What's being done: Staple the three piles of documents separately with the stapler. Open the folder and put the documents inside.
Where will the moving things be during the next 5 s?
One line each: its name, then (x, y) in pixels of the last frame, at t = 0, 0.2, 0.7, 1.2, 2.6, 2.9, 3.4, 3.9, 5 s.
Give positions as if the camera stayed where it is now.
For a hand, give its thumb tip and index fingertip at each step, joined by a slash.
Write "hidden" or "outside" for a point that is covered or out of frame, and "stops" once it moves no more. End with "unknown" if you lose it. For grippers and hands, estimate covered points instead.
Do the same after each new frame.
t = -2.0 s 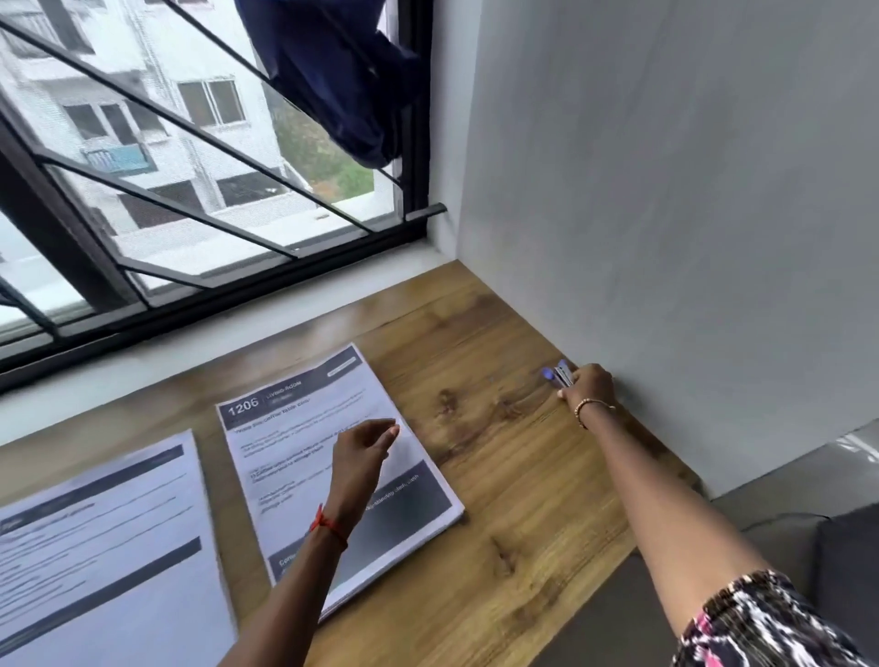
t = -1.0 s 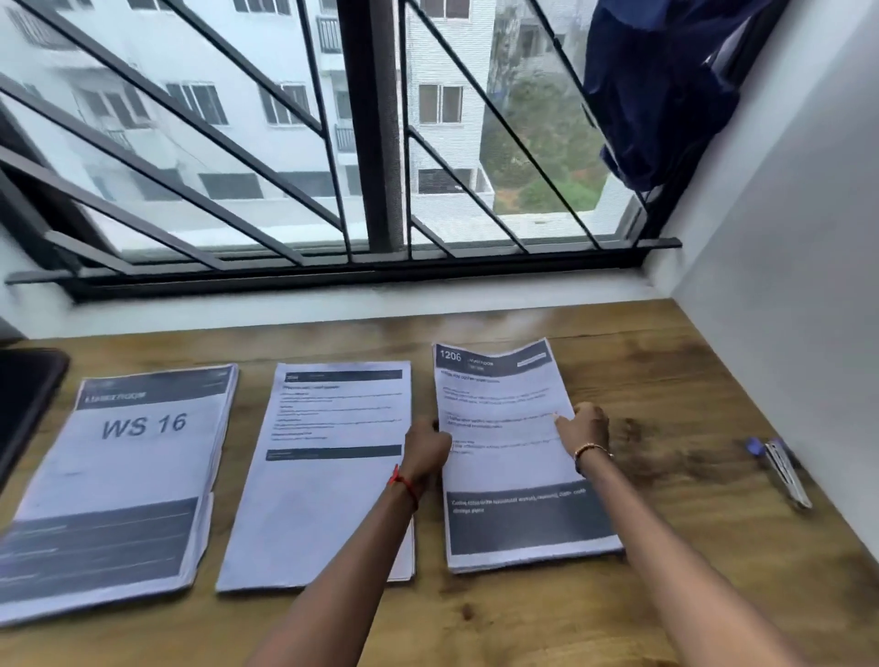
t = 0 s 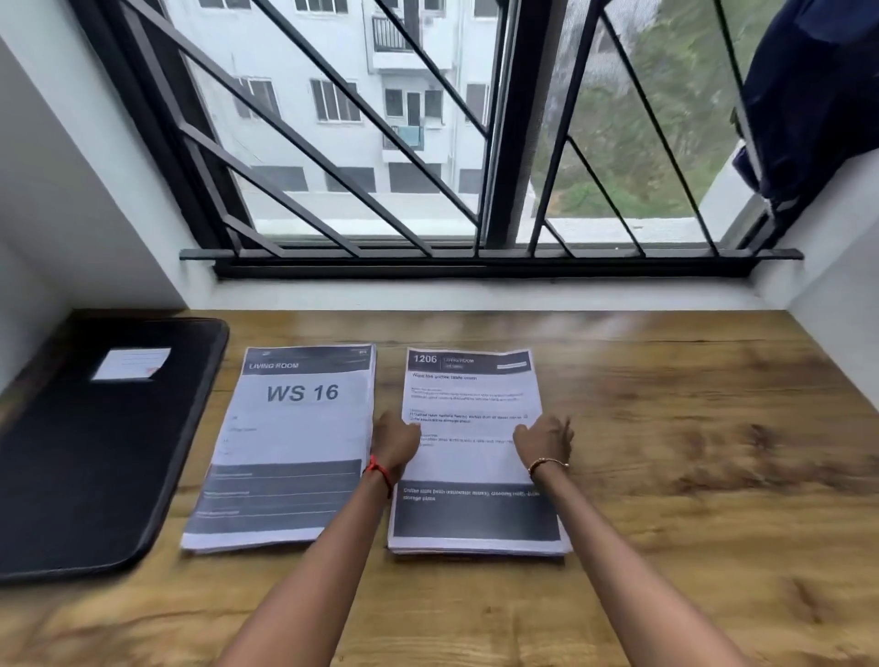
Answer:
document packet headed 1206: (472, 443) (473, 447) (362, 415) (304, 436) (561, 441) (557, 441) (592, 428) stops
black zippered folder: (99, 440) (99, 440) (99, 440) (99, 440) (99, 440) (99, 440) (99, 440) (99, 440) (164, 444)
left hand: (411, 429)/(424, 424) (410, 424)/(425, 410) (294, 392)/(310, 387) (226, 426)/(237, 418) (531, 424)/(498, 399) (516, 424)/(485, 398) (319, 423)/(307, 399) (106, 432)/(90, 410) (64, 443)/(63, 457)
right hand: (526, 428)/(536, 431) (522, 432)/(532, 436) (425, 389)/(415, 388) (352, 402)/(366, 401) (621, 414)/(636, 414) (607, 402)/(643, 391) (406, 382)/(425, 359) (189, 407)/(221, 393) (200, 417)/(200, 417)

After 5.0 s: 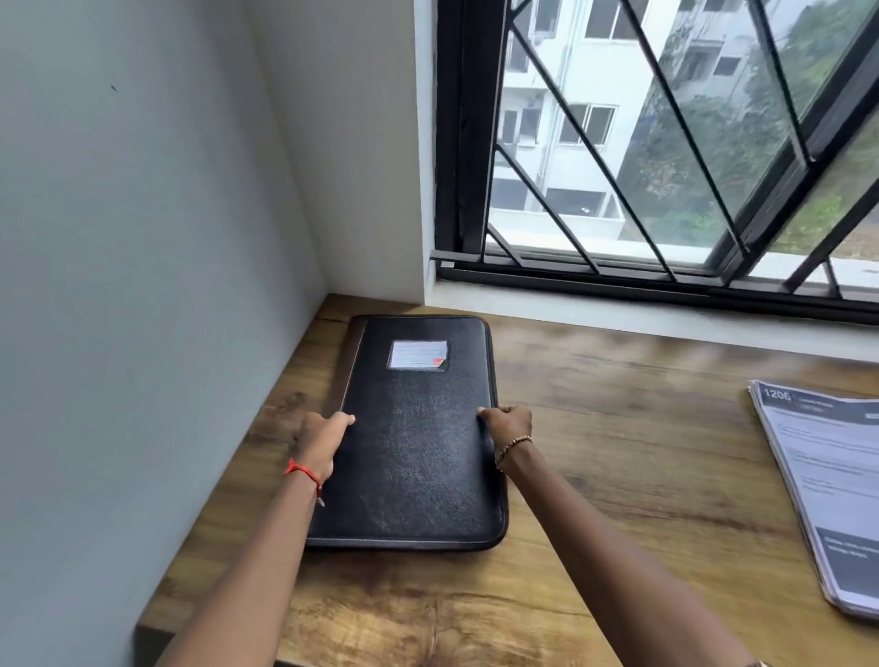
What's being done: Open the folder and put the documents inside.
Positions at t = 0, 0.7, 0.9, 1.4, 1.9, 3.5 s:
black zippered folder: (409, 429) (666, 465) (681, 470) (661, 466) (653, 468) (653, 468)
left hand: (359, 416)/(344, 427) (588, 439)/(556, 440) (609, 452)/(565, 448) (606, 460)/(573, 428) (624, 479)/(591, 451) (618, 383)/(578, 361)
right hand: (474, 412)/(490, 414) (714, 456)/(718, 460) (718, 466)/(731, 474) (715, 463)/(751, 455) (710, 486)/(748, 465) (621, 330)/(617, 334)

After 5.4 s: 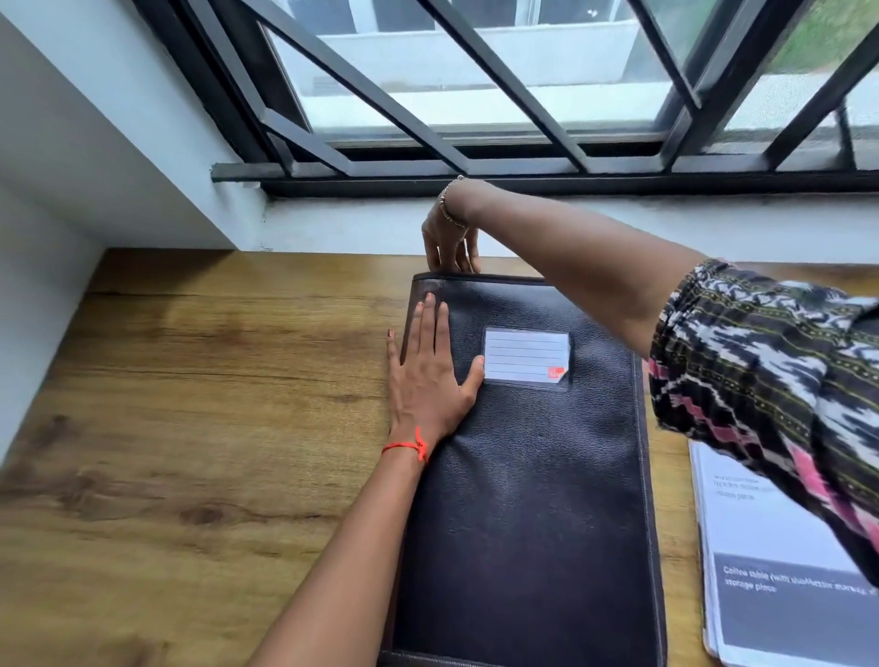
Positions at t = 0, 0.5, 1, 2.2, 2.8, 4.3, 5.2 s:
left hand: (478, 358)/(439, 303) (479, 355)/(438, 299) (484, 357)/(443, 299) (483, 360)/(443, 300) (474, 348)/(431, 295) (441, 505)/(406, 429) (394, 569)/(386, 506)

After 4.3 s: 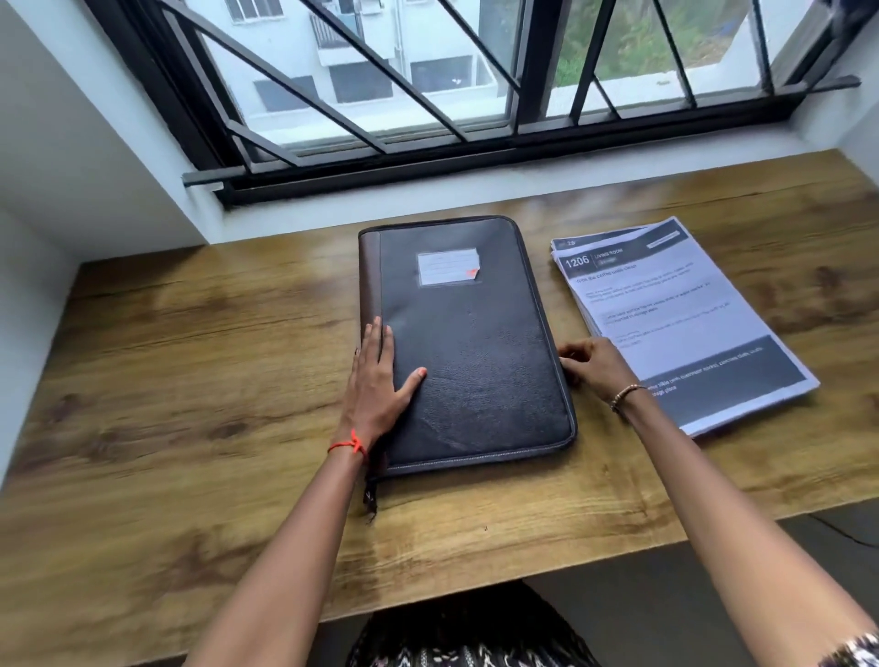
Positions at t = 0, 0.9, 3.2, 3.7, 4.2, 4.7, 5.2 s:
black zippered folder: (460, 341) (460, 341) (416, 362) (354, 369) stops
left hand: (421, 366)/(383, 322) (396, 418)/(380, 376) (368, 480)/(326, 433) unknown
right hand: (555, 360)/(549, 358) (547, 455)/(538, 472) (351, 407)/(365, 349) (201, 462)/(105, 424) (244, 451)/(238, 396) (481, 357)/(493, 335) (665, 288)/(672, 287)

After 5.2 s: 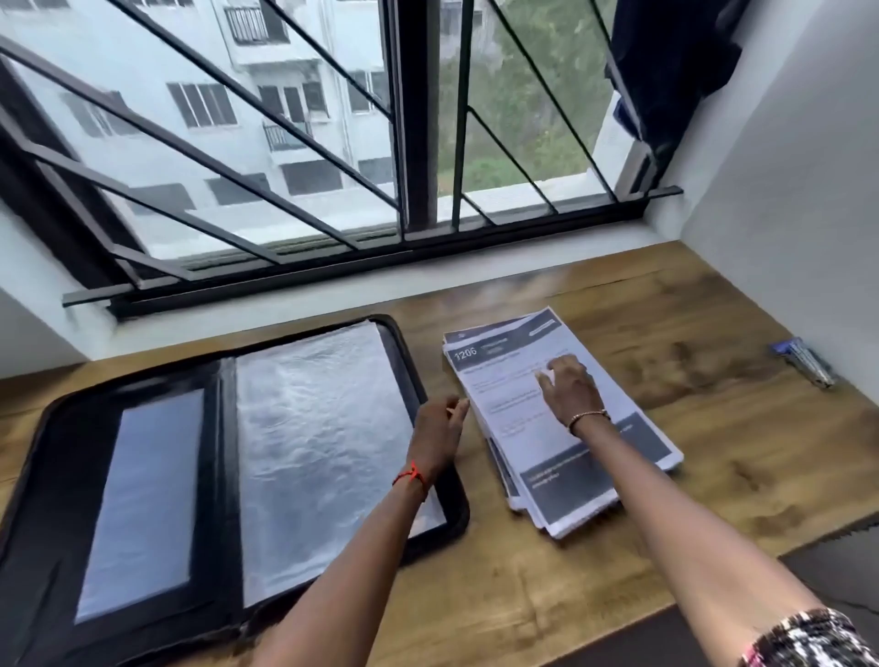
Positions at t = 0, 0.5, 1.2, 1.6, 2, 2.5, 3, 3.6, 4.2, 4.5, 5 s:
document packet headed 1206: (549, 413) (546, 416) (553, 410) (501, 386) (400, 374) (361, 379) (381, 326) (374, 309) (342, 253) (290, 215) (232, 239)
left hand: (465, 402)/(467, 421) (483, 382)/(474, 397) (517, 398)/(487, 340) (452, 382)/(417, 325) (351, 373)/(331, 341) (327, 391)/(291, 343) (269, 376)/(270, 356) (278, 351)/(279, 349) (274, 359)/(275, 353) (269, 365)/(269, 364) (267, 355)/(268, 348)
right hand: (540, 374)/(550, 371) (561, 361)/(576, 354) (560, 349)/(580, 338) (521, 307)/(531, 325) (439, 363)/(435, 352) (396, 376)/(390, 348) (401, 327)/(414, 312) (401, 303)/(407, 295) (373, 265)/(378, 251) (330, 230)/(324, 208) (279, 236)/(260, 215)

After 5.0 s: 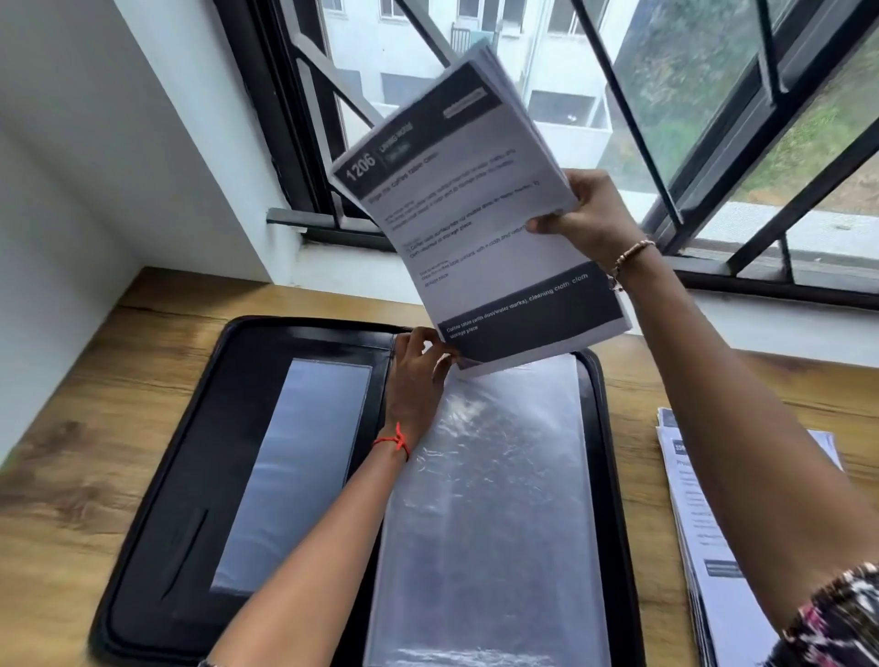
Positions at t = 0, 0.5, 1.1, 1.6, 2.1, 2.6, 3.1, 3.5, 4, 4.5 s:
document packet headed 1206: (481, 227) (439, 231) (456, 245) (451, 245) (452, 248) (453, 246) (453, 247) (484, 257) (483, 262) (480, 265)
left hand: (447, 357)/(451, 350) (449, 352)/(451, 349) (528, 356)/(525, 352) (548, 352)/(552, 348) (554, 347)/(543, 347) (558, 339)/(554, 339) (552, 322)/(552, 320) (554, 335)/(543, 319) (521, 384)/(454, 327) (528, 381)/(463, 327)
right hand: (529, 232)/(523, 201) (485, 233)/(477, 209) (493, 239)/(492, 210) (488, 244)/(488, 216) (488, 245)/(490, 217) (495, 253)/(497, 227) (491, 254)/(493, 231) (525, 273)/(526, 252) (519, 271)/(525, 251) (521, 277)/(523, 259)

